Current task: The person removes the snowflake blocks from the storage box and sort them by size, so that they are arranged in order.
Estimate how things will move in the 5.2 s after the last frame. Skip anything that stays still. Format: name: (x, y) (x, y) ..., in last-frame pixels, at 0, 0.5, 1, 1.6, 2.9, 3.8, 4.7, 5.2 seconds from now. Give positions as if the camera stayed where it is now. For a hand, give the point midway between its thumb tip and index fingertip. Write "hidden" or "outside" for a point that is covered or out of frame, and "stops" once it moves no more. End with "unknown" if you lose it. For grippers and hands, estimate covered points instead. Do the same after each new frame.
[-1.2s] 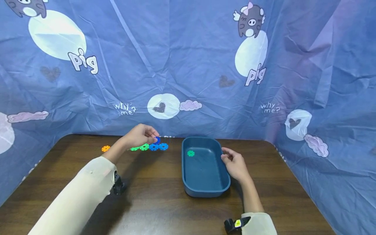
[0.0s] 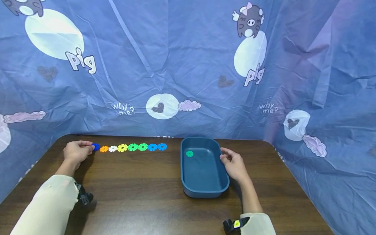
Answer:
small green snowflake block: (190, 153) (190, 153) (190, 153) (190, 153) (190, 153) (190, 153) (198, 159) (203, 163)
left hand: (96, 145) (96, 145) (95, 146) (115, 134) (195, 140) (203, 145) (201, 157) (202, 161)

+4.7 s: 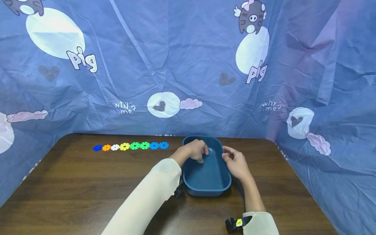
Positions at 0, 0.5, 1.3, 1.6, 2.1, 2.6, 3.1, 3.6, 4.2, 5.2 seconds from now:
small green snowflake block: (200, 158) (205, 161) (206, 165) (206, 157) (179, 137) (148, 134) (120, 140) (94, 143) (88, 147) (90, 148)
left hand: (203, 156) (204, 160) (205, 161) (204, 153) (178, 134) (148, 133) (122, 137) (95, 140) (88, 144) (88, 145)

